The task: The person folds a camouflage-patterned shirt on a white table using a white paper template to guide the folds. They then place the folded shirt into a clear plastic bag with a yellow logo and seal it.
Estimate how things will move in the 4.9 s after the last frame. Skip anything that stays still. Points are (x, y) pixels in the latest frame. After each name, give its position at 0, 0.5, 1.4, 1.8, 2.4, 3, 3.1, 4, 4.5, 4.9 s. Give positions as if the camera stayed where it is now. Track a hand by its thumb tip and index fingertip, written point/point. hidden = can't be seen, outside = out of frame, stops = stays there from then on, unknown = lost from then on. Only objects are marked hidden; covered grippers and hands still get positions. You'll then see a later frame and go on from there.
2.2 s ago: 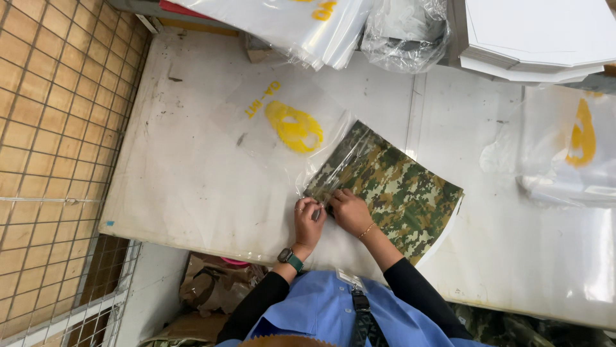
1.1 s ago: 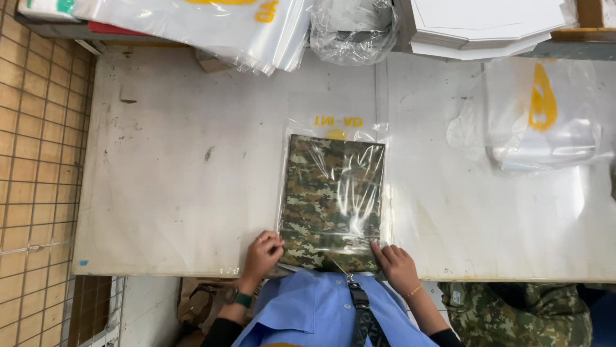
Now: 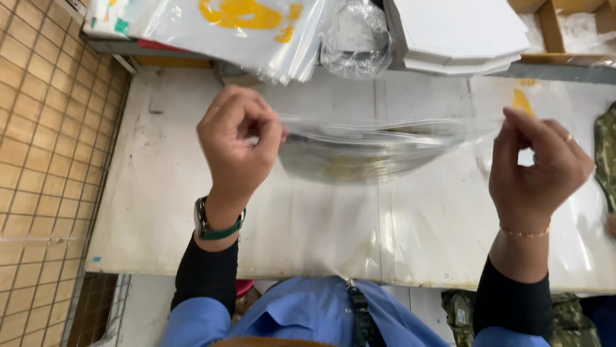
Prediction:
folded camouflage shirt: (364, 154) (345, 235) (296, 205) (228, 182) (148, 135) (151, 140) (151, 140) hidden hidden hidden
clear plastic bag with yellow logo: (364, 151) (349, 235) (297, 196) (228, 175) (148, 128) (153, 133) (153, 133) hidden hidden hidden
camouflage T-shirt: hidden hidden hidden hidden hidden hidden hidden (525, 331) (516, 346) (530, 346)
left hand: (266, 115)/(265, 131) (214, 216)/(233, 210) (336, 232)/(340, 209) (265, 204)/(263, 184) (169, 157)/(177, 143) (251, 212)/(247, 196) (282, 225)/(289, 215) (428, 336)/(438, 335) (496, 307)/(496, 294) outside/(513, 333)
right hand: (517, 114)/(504, 114) (497, 226)/(475, 217) (353, 198)/(356, 182) (346, 204)/(351, 189) (348, 203)/(354, 187) (346, 202)/(352, 185) (346, 207)/(350, 191) (525, 329)/(527, 324) outside (560, 345)/(551, 330)

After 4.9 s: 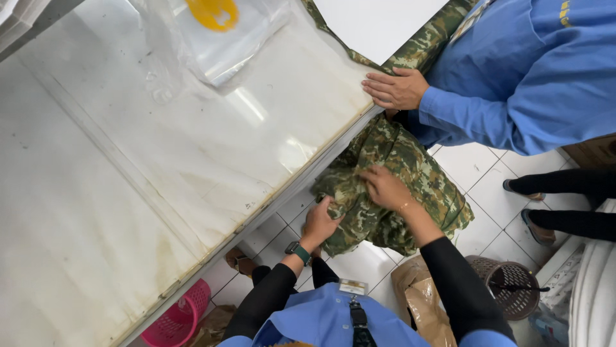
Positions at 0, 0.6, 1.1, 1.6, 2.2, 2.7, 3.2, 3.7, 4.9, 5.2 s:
camouflage T-shirt: (351, 204) (331, 192) (344, 176) (366, 182) (381, 191) (373, 190) (359, 189) (445, 213) outside outside
left hand: (345, 214)/(336, 204) (313, 219)/(304, 198) (275, 259)/(276, 253) (305, 231)/(313, 222) (355, 215)/(359, 195) (378, 193)/(371, 172) (366, 194)/(371, 177) (388, 242)/(402, 235) outside outside
right hand: (367, 184)/(359, 176) (359, 160)/(353, 127) (341, 171)/(340, 172) (391, 173)/(383, 169) (415, 169)/(409, 169) (395, 171)/(395, 174) (384, 165)/(377, 160) (570, 159)/(566, 161) (156, 212)/(62, 196) (200, 224)/(184, 192)

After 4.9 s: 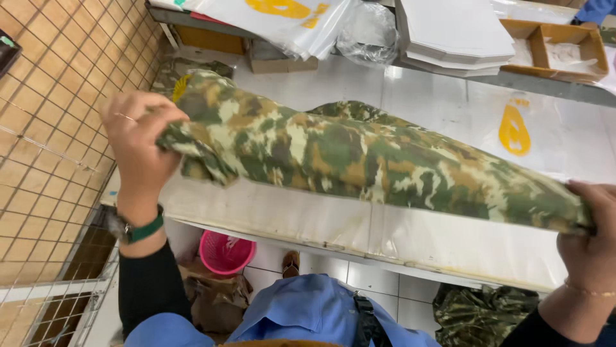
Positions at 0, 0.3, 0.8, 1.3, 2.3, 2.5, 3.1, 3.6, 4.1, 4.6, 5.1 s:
camouflage T-shirt: (356, 159) (319, 138) (328, 136) (326, 164) (331, 185) (333, 174) (339, 158) (339, 148) (342, 154) (336, 152) (329, 166)
left hand: (190, 121)/(188, 129) (232, 199)/(238, 190) (271, 191)/(270, 174) (259, 169)/(261, 162) (305, 107)/(299, 102) (293, 102)/(284, 91) (292, 136)/(285, 123) (276, 71)/(273, 65) (279, 104)/(262, 93) (319, 185)/(324, 169) (208, 197)/(213, 191)
right hand: (567, 237)/(542, 189) (430, 239)/(436, 213) (391, 212)/(402, 199) (401, 207)/(409, 212) (400, 145)/(408, 134) (400, 144)/(409, 133) (401, 143)/(410, 133) (403, 145)/(413, 133) (418, 130)/(425, 121) (335, 190)/(329, 175) (428, 228)/(440, 215)

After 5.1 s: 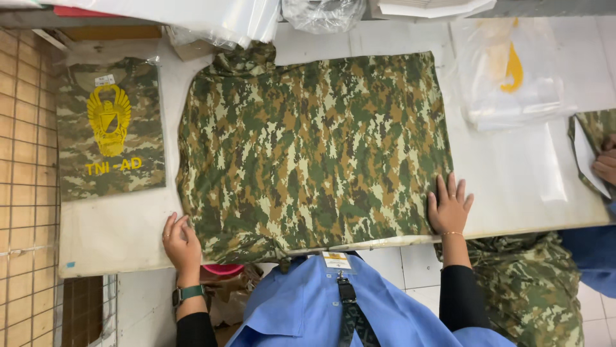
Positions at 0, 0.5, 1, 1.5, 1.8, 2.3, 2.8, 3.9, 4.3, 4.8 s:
white paper template sheet: hidden hidden outside outside outside (380, 27) (297, 146) (243, 154) stops
left hand: (187, 227)/(189, 218) (168, 238)/(171, 230) (171, 237)/(177, 229) (173, 237)/(180, 228) (171, 237)/(175, 228) (327, 177)/(314, 140) (233, 170)/(225, 164) (185, 205)/(180, 204) stops
right hand: (433, 193)/(443, 174) (415, 66)/(414, 60) outside outside outside (331, 107)/(322, 83) (366, 137)/(376, 120) (305, 170)/(314, 154) (303, 181)/(308, 159) (300, 189)/(305, 168)

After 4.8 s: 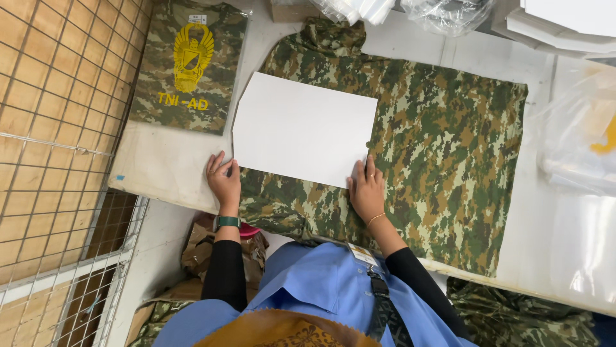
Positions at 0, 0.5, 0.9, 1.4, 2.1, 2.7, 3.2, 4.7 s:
camouflage T-shirt: (385, 154) (385, 154) (387, 145) (390, 131) (386, 168) (388, 165) (395, 165) (379, 192)
white paper template sheet: (304, 129) (302, 128) (302, 128) (302, 128) (290, 118) (249, 140) stops
left hand: (235, 163)/(233, 160) (257, 210)/(235, 205) (257, 161)/(261, 169) (336, 143)/(320, 128) (327, 168)/(329, 149) (326, 95)/(330, 88) (336, 62)/(315, 78) (323, 129)/(320, 127)
right hand: (347, 180)/(359, 162) (481, 254)/(500, 260) (516, 226)/(524, 211) (498, 177)/(513, 175) (467, 215)/(481, 198) (500, 168)/(507, 163) (505, 147)/(505, 143) (469, 188)/(485, 174)

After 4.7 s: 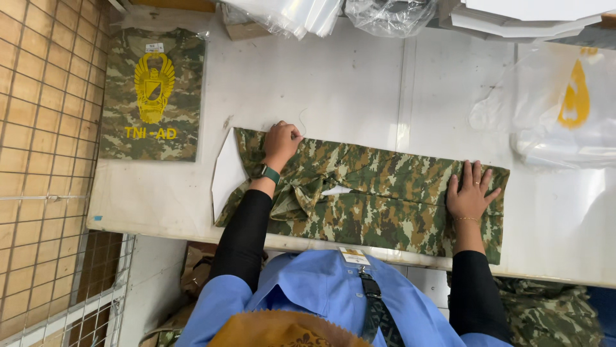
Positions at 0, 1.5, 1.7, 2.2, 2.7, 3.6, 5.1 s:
camouflage T-shirt: (364, 196) (378, 195) (365, 195) (364, 198) (367, 194) (357, 192) (371, 189)
left hand: (301, 139)/(297, 137) (221, 233)/(225, 226) (268, 214)/(271, 205) (246, 187)/(243, 186) (244, 174)/(243, 173) (246, 181)/(246, 180) (247, 186)/(243, 178)
right hand: (452, 179)/(467, 163) (342, 193)/(339, 166) (319, 208)/(315, 208) (252, 192)/(253, 191) (249, 199)/(250, 196) outside (243, 185)/(242, 182)

